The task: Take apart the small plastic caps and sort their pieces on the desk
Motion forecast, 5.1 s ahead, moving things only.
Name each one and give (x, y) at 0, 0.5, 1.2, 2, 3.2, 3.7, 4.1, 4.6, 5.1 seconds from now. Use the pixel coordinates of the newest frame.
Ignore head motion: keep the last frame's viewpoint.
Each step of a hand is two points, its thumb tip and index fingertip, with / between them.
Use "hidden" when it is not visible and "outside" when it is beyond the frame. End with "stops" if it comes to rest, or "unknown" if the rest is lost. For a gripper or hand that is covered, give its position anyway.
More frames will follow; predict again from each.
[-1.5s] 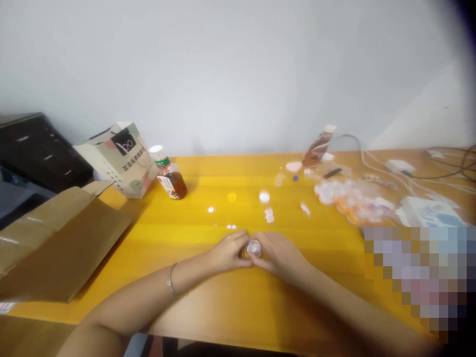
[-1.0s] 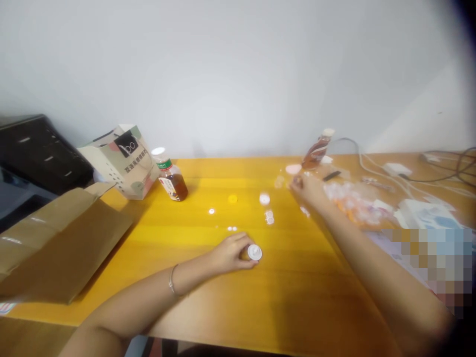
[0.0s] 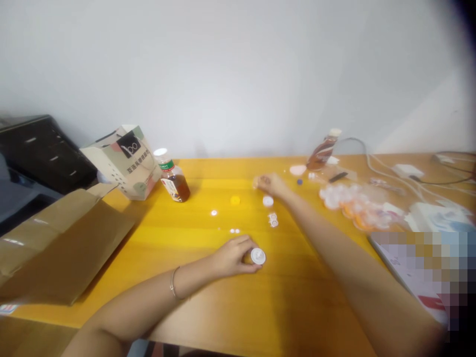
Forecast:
round white plastic cap: (258, 257) (258, 258) (259, 262) (261, 278) stops
white plastic valve insert: (258, 255) (259, 257) (269, 246) (262, 247) (260, 248) (260, 248) (260, 249) (257, 243) (255, 244)
left hand: (260, 267)/(260, 254) (260, 268)/(259, 255) (259, 271)/(262, 258) (261, 253)/(265, 243) (257, 251)/(264, 242) (258, 253)/(264, 246) (258, 254)/(263, 247) (252, 248)/(257, 237) (252, 246)/(256, 239)
right hand: (257, 185)/(260, 184) (265, 245)/(264, 235) (268, 249)/(269, 249) (264, 249)/(265, 263) (261, 248)/(255, 246) (262, 249)/(256, 249) (262, 249)/(258, 252) (264, 240)/(262, 236) (268, 253)/(260, 251)

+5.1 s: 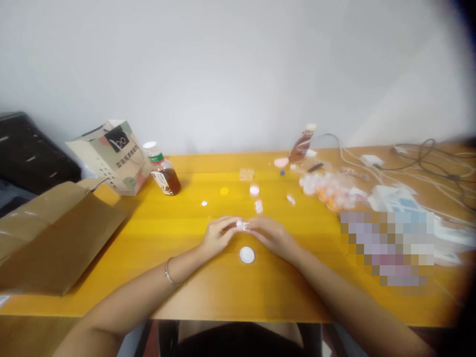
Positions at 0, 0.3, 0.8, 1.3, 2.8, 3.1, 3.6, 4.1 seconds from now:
small white plastic clip: (245, 226) (247, 229) (264, 212) (264, 218) stops
left hand: (238, 228)/(243, 222) (240, 229)/(243, 226) (234, 227)/(239, 218) (238, 232)/(244, 218) (243, 227)/(244, 234) (244, 227)/(247, 235) (242, 226)/(243, 236) (241, 226)/(240, 237)
right hand: (252, 231)/(245, 231) (253, 229)/(249, 234) (268, 213)/(267, 215) (267, 208)/(263, 206) (249, 225)/(250, 232) (252, 222)/(255, 230) (250, 226)/(252, 235) (253, 225)/(260, 236)

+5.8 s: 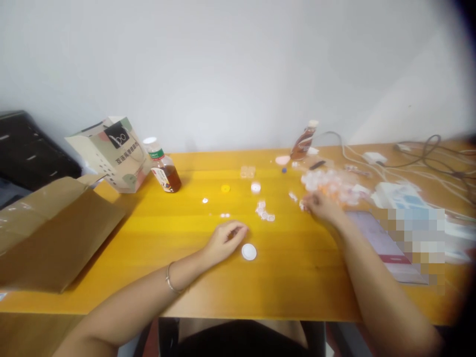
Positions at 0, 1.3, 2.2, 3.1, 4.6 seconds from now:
round white plastic cap: (249, 252) (249, 249) (265, 188) stops
left hand: (245, 230)/(248, 232) (248, 261)/(251, 244) (249, 260)/(253, 245) (249, 257)/(249, 250) (222, 217)/(224, 219)
right hand: (304, 202)/(306, 204) (254, 255)/(253, 247) (266, 190)/(270, 187) (254, 258)/(251, 245) (254, 253)/(253, 247)

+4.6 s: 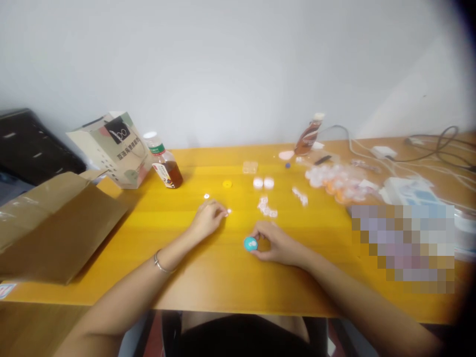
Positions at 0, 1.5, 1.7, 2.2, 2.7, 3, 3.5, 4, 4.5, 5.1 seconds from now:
left hand: (224, 212)/(225, 214) (252, 242)/(251, 239) (252, 241)/(251, 241) (229, 212)/(228, 215) (230, 214)/(229, 215) (244, 239)/(244, 233) (245, 239)/(245, 238) (243, 241)/(245, 239) (241, 231)/(241, 229) (210, 211)/(208, 214)

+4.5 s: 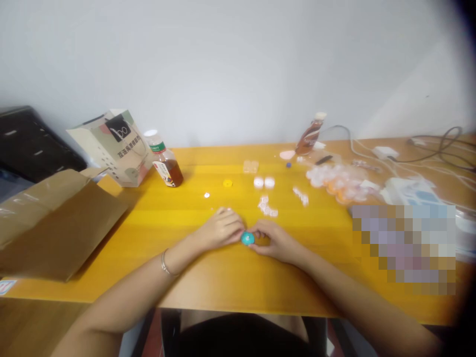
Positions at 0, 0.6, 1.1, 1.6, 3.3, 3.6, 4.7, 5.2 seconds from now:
teal plastic disc: (248, 238) (248, 239) (255, 233) (217, 185) stops
small white disc: hidden hidden hidden (247, 239) (240, 225) (200, 193) stops
orange cap with white insert: hidden hidden hidden hidden hidden (327, 194) (254, 233) (249, 237)
left hand: (241, 230)/(241, 228) (210, 210)/(207, 213) (241, 236)/(248, 230) (214, 189)/(215, 190) (230, 223)/(242, 223) (200, 192)/(204, 188) (257, 247)/(248, 238) (248, 247)/(244, 242)
right hand: (252, 244)/(251, 239) (253, 244)/(249, 238) (257, 239)/(254, 230) (258, 226)/(254, 219) unknown

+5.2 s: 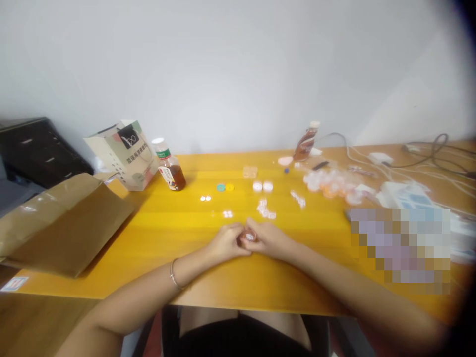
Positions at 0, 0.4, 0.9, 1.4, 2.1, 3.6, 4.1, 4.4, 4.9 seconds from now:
clear plastic lid: (250, 236) (251, 239) (252, 241) (252, 240) (251, 241) (252, 241) (252, 241) (252, 240) (256, 226)
right hand: (246, 241)/(250, 238) (253, 248)/(251, 238) (254, 244)/(250, 231) (254, 247)/(250, 238) (255, 249)/(248, 235) (254, 250)/(251, 240) (252, 252)/(248, 241) (253, 248)/(248, 238) (261, 226)/(259, 218)

